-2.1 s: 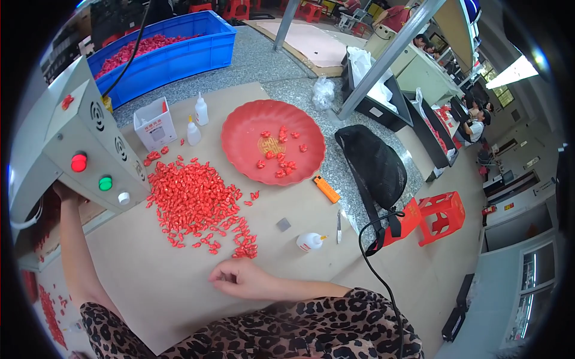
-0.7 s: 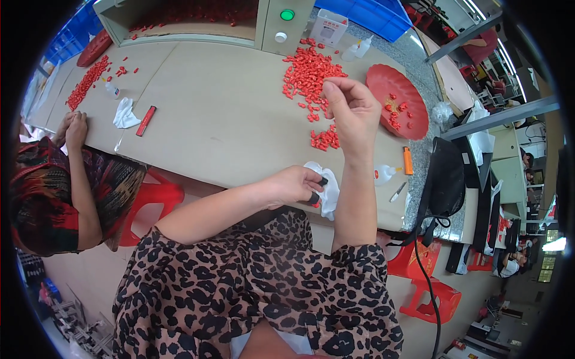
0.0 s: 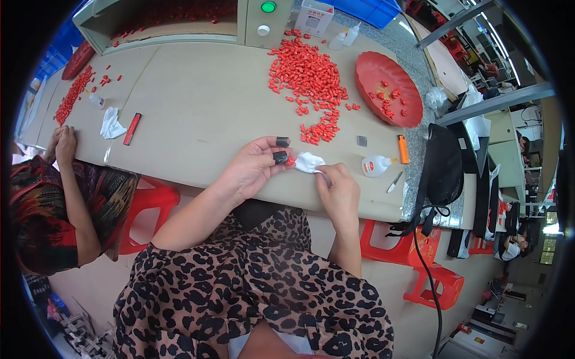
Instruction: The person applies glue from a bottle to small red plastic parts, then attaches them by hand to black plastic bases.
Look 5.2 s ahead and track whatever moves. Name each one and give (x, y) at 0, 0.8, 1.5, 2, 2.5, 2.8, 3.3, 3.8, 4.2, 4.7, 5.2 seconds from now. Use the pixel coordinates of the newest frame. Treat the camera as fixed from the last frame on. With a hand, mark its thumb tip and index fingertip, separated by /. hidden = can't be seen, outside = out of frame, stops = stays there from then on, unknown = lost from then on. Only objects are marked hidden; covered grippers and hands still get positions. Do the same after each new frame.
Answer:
white tissue: (309, 163) (338, 129) (339, 138) stops
glue bottle with yellow nozzle: (376, 166) (376, 166) (376, 166) (376, 166) (376, 166) (376, 166) (376, 166) (380, 169) (371, 170) (347, 165) (329, 163)
small red plastic cluster: (290, 162) (281, 155) (270, 145) (280, 154) (282, 157) (279, 161) (279, 164) (276, 159) stops
left hand: (284, 154)/(287, 145) (274, 148)/(277, 140) (260, 142)/(263, 132) (269, 149)/(270, 138) (275, 161)/(277, 144) (278, 168)/(282, 151) (276, 171)/(276, 159) (270, 167)/(271, 154) stops
right hand: (323, 178)/(324, 169) (337, 141)/(345, 138) (291, 136)/(291, 124) (283, 163)/(285, 147) (290, 164)/(288, 152) (287, 169)/(285, 156) (306, 173)/(307, 165) (373, 170)/(390, 166) (382, 171)/(384, 157) (362, 166)/(350, 155) (350, 163)/(337, 154)

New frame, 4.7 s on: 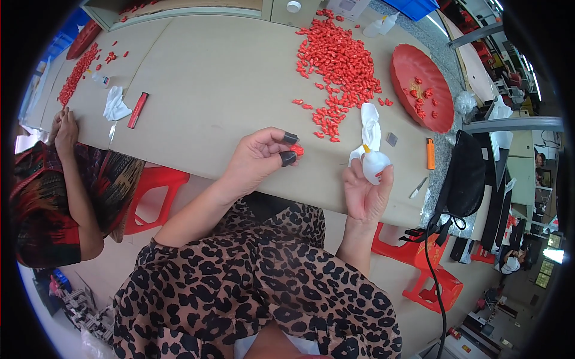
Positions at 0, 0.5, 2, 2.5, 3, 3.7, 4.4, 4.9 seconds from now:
glue bottle with yellow nozzle: (375, 165) (357, 162) (347, 167) stops
right hand: (391, 168)/(378, 153) (379, 164)/(365, 151) (356, 168)/(360, 158) stops

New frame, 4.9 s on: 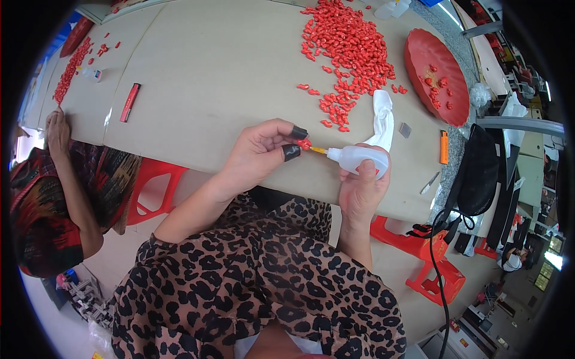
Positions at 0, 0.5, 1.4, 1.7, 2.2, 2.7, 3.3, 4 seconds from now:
glue bottle with yellow nozzle: (358, 160) (358, 160) (359, 160) (361, 159) (391, 157) (417, 165) (413, 162) (413, 162)
right hand: (370, 160)/(371, 150) (369, 160)/(369, 148) (369, 160)/(372, 150) (370, 159)/(373, 149) (395, 165)/(391, 148) (416, 161)/(432, 157) (400, 165)/(413, 164) (339, 134)/(343, 129)

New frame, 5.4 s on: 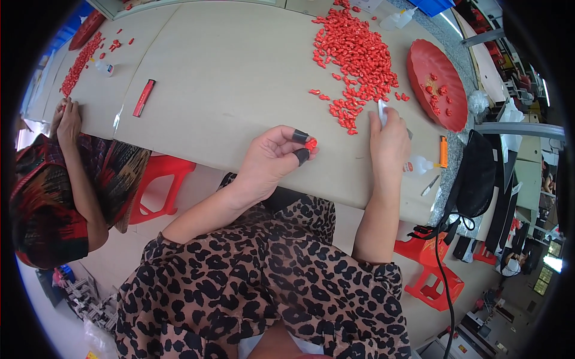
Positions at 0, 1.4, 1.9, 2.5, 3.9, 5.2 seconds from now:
white tissue: (382, 113) (316, 174) (315, 174) (348, 143) stops
small red plastic cluster: (311, 144) (314, 148) (314, 151) (309, 141) (313, 159) (313, 160)
small red plastic piece: hidden hidden hidden hidden (351, 165) (334, 160)
left hand: (305, 155)/(307, 141) (304, 162)/(312, 144) (305, 164)/(311, 147) (303, 149)/(304, 140) (304, 161)/(313, 150) (302, 162)/(310, 152)
right hand: (386, 118)/(395, 113) (322, 154)/(320, 155) (318, 156)/(322, 158) (386, 151)/(396, 145) (334, 168)/(334, 152) (342, 162)/(336, 158)

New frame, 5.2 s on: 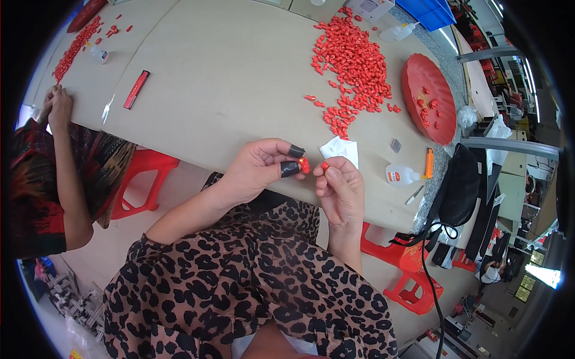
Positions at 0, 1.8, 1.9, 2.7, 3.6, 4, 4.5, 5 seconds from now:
small red plastic piece: (325, 166) (310, 173) (310, 173) (310, 172) (309, 175) stops
left hand: (294, 166)/(302, 157) (294, 176)/(304, 166) (294, 177)/(304, 167) (293, 176)/(301, 170) (289, 177)/(295, 178) (289, 178)/(286, 181) stops
right hand: (333, 168)/(327, 163) (319, 177)/(316, 175) (319, 177)/(316, 175) (314, 178)/(314, 175) (312, 183)/(314, 176) (307, 185)/(311, 180) stops

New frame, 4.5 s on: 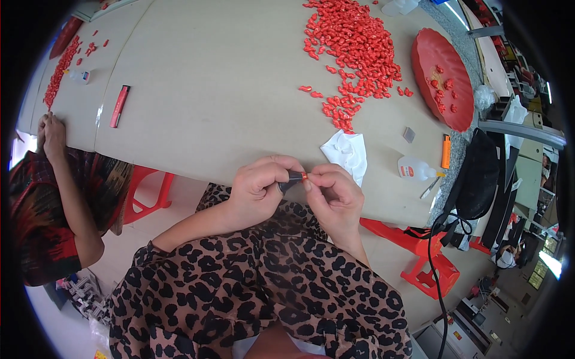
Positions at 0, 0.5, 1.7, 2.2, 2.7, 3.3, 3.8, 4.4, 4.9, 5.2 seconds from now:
small red plastic cluster: (304, 175) (305, 175) (305, 174) (306, 174) (306, 174) (306, 173) (307, 171) (284, 166) (252, 136) (262, 131)
small red plastic piece: (306, 176) (307, 176) (308, 175) (308, 175) (308, 175) (308, 174) (309, 172) (293, 165) (257, 135) (270, 128)
left hand: (289, 177)/(284, 185) (288, 177)/(283, 184) (284, 177)/(284, 183) (282, 178)/(289, 181) (281, 179)/(290, 181) (282, 179)/(290, 180) (283, 177)/(291, 178) (274, 174)/(282, 167) (238, 147)/(245, 137) (251, 140)/(257, 130)

